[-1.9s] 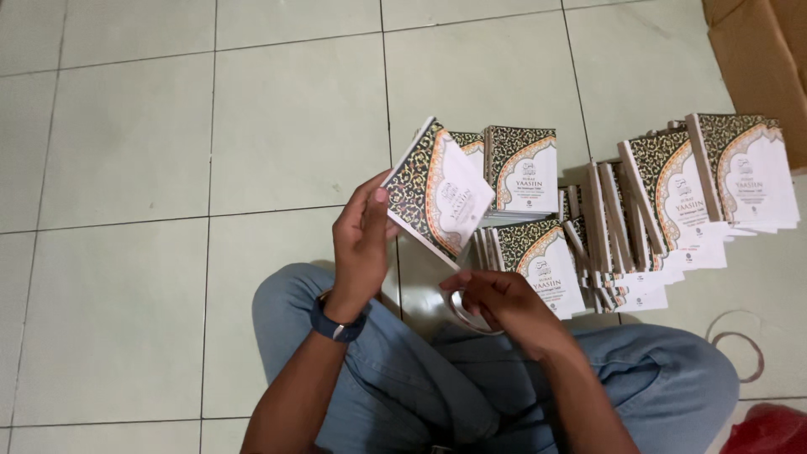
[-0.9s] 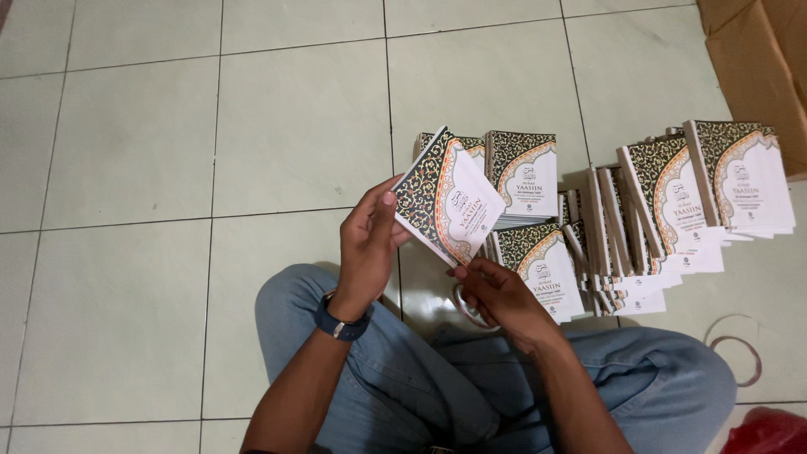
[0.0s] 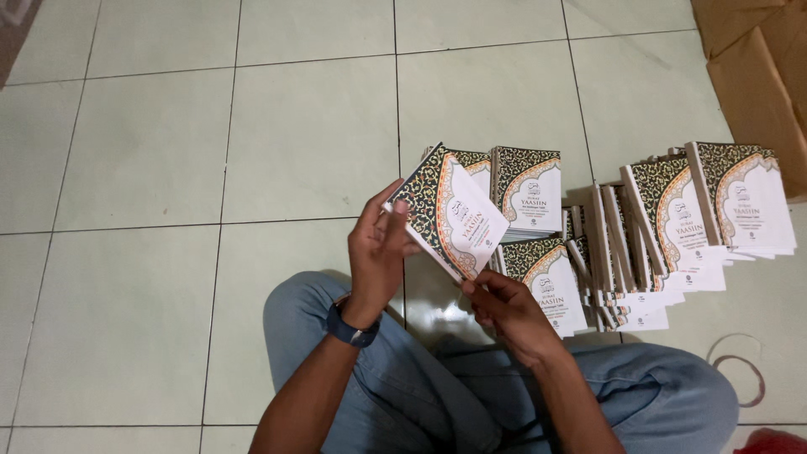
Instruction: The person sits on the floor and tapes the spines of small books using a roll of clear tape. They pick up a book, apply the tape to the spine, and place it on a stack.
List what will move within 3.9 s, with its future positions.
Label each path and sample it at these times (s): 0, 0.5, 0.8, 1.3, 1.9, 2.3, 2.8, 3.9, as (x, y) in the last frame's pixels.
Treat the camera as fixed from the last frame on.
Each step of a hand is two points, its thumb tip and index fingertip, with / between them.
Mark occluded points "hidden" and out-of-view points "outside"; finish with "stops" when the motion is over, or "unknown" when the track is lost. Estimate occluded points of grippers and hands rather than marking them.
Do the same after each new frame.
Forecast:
roll of tape: (484, 303) (504, 298) (509, 292) (547, 263) (660, 262) (660, 262) (654, 260) (532, 281)
small Yaasiin book with ornate cover: (449, 212) (482, 208) (471, 196) (463, 205) (539, 274) (567, 280) stops
small Yaasiin book with ornate cover: (472, 165) (472, 165) (472, 165) (472, 165) (472, 165) (472, 165) (463, 190) (487, 236)
left hand: (401, 206)/(397, 179) (497, 268)/(481, 235) (487, 257)/(464, 220) (485, 263)/(453, 227) (533, 317)/(518, 281) (507, 276)/(487, 268) (440, 187)/(417, 169) (441, 224)/(451, 222)
right hand: (466, 288)/(464, 293) (490, 277)/(486, 282) (493, 274)/(489, 271) (489, 270)/(488, 265) (622, 247)/(624, 241) (614, 247)/(616, 245) (601, 252)/(603, 246) (491, 291)/(487, 284)

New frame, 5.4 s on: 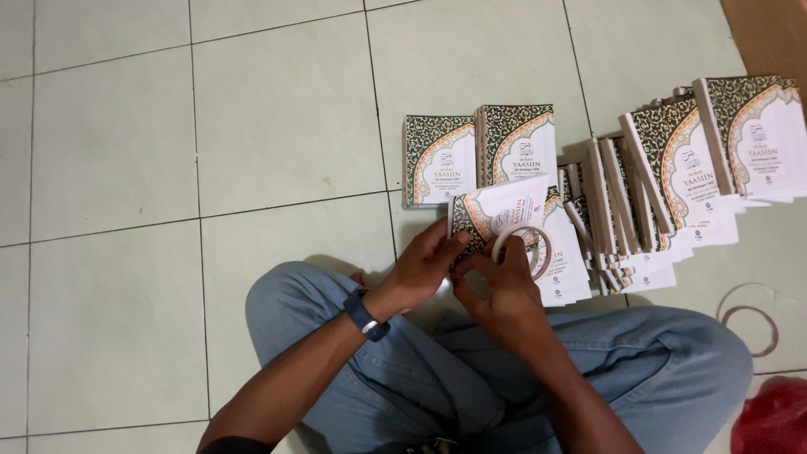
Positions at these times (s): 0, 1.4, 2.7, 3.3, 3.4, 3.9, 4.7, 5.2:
roll of tape: (522, 253) (526, 249) (504, 273) (467, 304) (450, 320) stops
small Yaasiin book with ornate cover: (497, 219) (496, 219) (503, 208) (428, 188) (422, 185) (413, 195) stops
left hand: (464, 228)/(482, 227) (458, 226)/(471, 216) (457, 237)/(461, 189) (374, 179)/(316, 143) (375, 178)/(328, 144) (357, 175)/(315, 141) (348, 180)/(305, 146) (350, 181)/(305, 145)
right hand: (454, 275)/(458, 273) (455, 268)/(489, 268) (480, 253)/(482, 250) (464, 284)/(444, 290) (444, 292)/(425, 317) (445, 281)/(425, 302) (438, 274)/(434, 271) (438, 274)/(437, 278)

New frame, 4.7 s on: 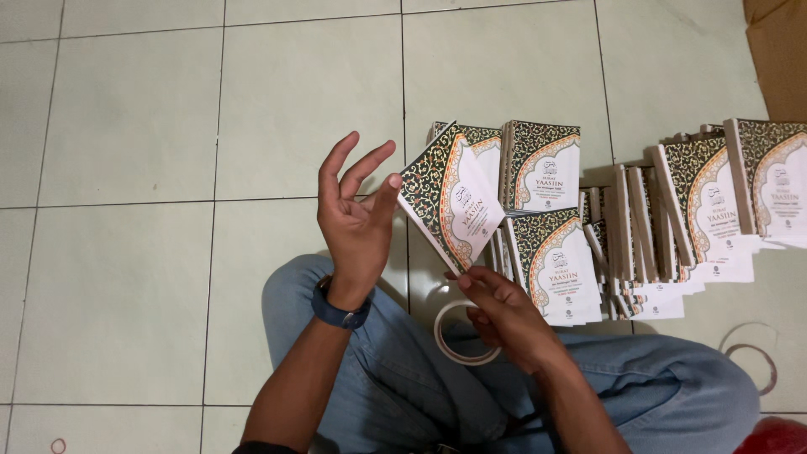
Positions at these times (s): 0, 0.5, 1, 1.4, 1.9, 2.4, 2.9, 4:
roll of tape: (468, 333) (468, 330) (456, 310) (473, 297) (478, 295) (504, 282) (523, 277) (686, 261)
small Yaasiin book with ornate cover: (451, 202) (453, 204) (450, 200) (470, 193) (471, 192) (478, 176) (474, 183) (575, 273)
small Yaasiin book with ornate cover: (479, 149) (479, 149) (479, 149) (479, 149) (479, 149) (479, 149) (479, 149) (458, 168)
left hand: (396, 179)/(356, 139) (398, 179)/(357, 139) (384, 178)/(355, 144) (435, 204)/(400, 151) (395, 181)/(376, 161) (510, 252)/(487, 216) (511, 255)/(485, 211) (450, 161)/(421, 149)
right hand: (462, 280)/(457, 278) (461, 280)/(458, 285) (458, 278)/(458, 281) (475, 276)/(477, 283) (474, 273)/(474, 277) (498, 265)/(494, 261) (501, 261)/(495, 256) (690, 245)/(700, 236)

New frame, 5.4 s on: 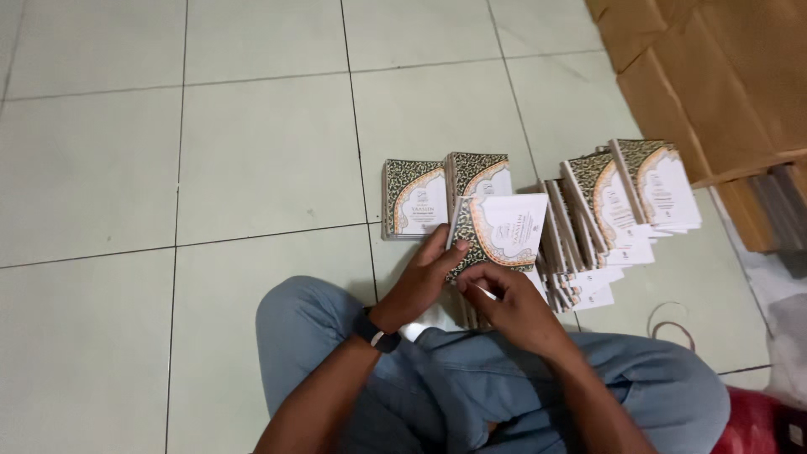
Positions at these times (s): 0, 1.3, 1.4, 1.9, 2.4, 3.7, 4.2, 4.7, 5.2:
small Yaasiin book with ornate cover: (499, 233) (478, 228) (479, 229) (478, 230) (491, 242) stops
left hand: (459, 239)/(467, 240) (471, 261)/(468, 255) (471, 262)/(470, 259) (466, 254)/(470, 248) (446, 248)/(455, 235) (456, 248)/(464, 235) stops
right hand: (466, 284)/(455, 280) (481, 269)/(474, 265) (485, 270)/(476, 266) (490, 270)/(484, 266) (475, 288)/(471, 286) (457, 289)/(457, 289) stops

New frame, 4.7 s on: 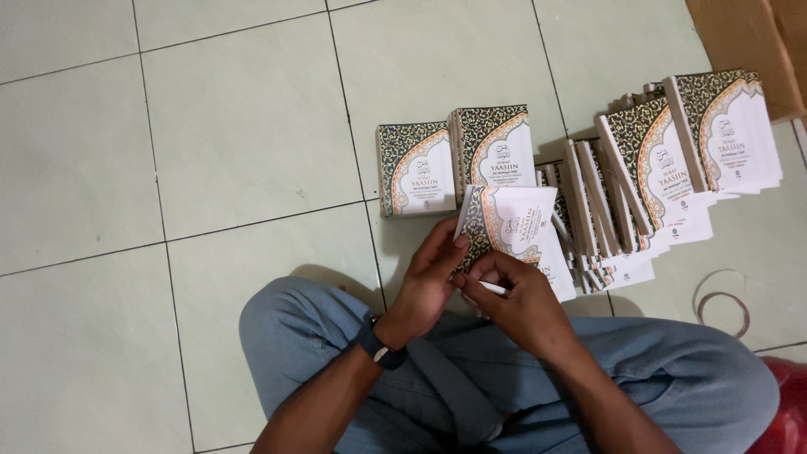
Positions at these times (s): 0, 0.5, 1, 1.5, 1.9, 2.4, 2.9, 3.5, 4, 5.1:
roll of tape: (487, 290) (484, 288) (475, 293) (472, 299) (471, 307) (480, 311) (480, 311) (481, 310) (475, 311) (480, 284)
small Yaasiin book with ornate cover: (504, 230) (502, 230) (499, 227) (496, 219) (464, 206) (434, 196) (436, 196) (440, 197) (435, 198) (427, 192)
left hand: (460, 239)/(471, 216) (458, 237)/(471, 216) (456, 231)/(468, 204) (457, 244)/(464, 209) (426, 228)/(428, 189) (373, 212)/(359, 172) (373, 214)/(358, 171) (373, 213)/(357, 172) (366, 211)/(350, 171) (470, 257)/(449, 225)
right hand: (461, 279)/(466, 282) (462, 280)/(467, 279) (465, 275)/(464, 277) (471, 267)/(461, 261) (469, 275)/(457, 258) (469, 275)/(464, 272) (470, 271)/(470, 268) (468, 268)/(472, 273) (469, 269)/(469, 281) (479, 268)/(472, 261)

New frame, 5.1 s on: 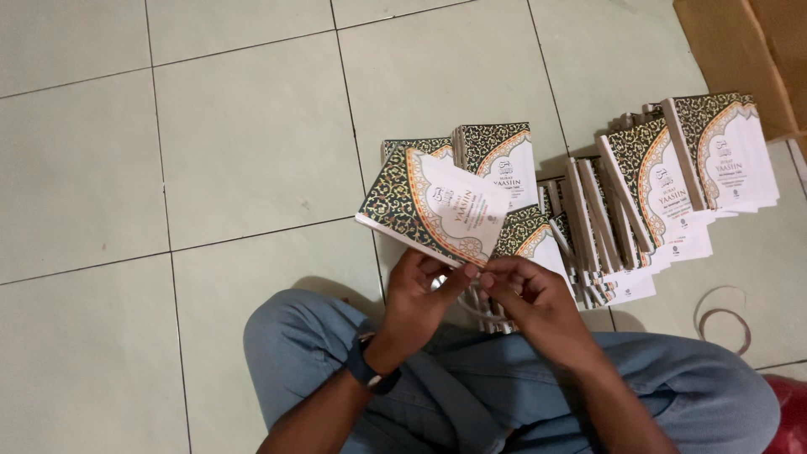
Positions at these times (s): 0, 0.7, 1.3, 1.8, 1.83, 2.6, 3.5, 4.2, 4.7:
roll of tape: (485, 298) (507, 289) (508, 291) (607, 249) (609, 251) (598, 251) (523, 290) (501, 299) (499, 299)
small Yaasiin book with ornate cover: (434, 207) (438, 212) (438, 211) (496, 246) (507, 261) (556, 276) stops
small Yaasiin book with ornate cover: (417, 149) (417, 149) (417, 149) (417, 149) (417, 149) (419, 184) (411, 191) (543, 238) (543, 236)
left hand: (476, 271)/(455, 239) (481, 270)/(451, 232) (471, 270)/(442, 231) (505, 311)/(502, 261) (508, 317)/(504, 271) (401, 169)/(376, 157) (462, 211)/(454, 223) (493, 241)/(494, 216) (491, 247)/(489, 221)
right hand: (484, 282)/(477, 274) (485, 274)/(484, 270) (489, 277)/(490, 268) (616, 234)/(618, 230) (618, 234)/(620, 230) (599, 239)/(603, 231) (504, 288)/(503, 283) (486, 282)/(483, 277) (485, 280)/(481, 277)

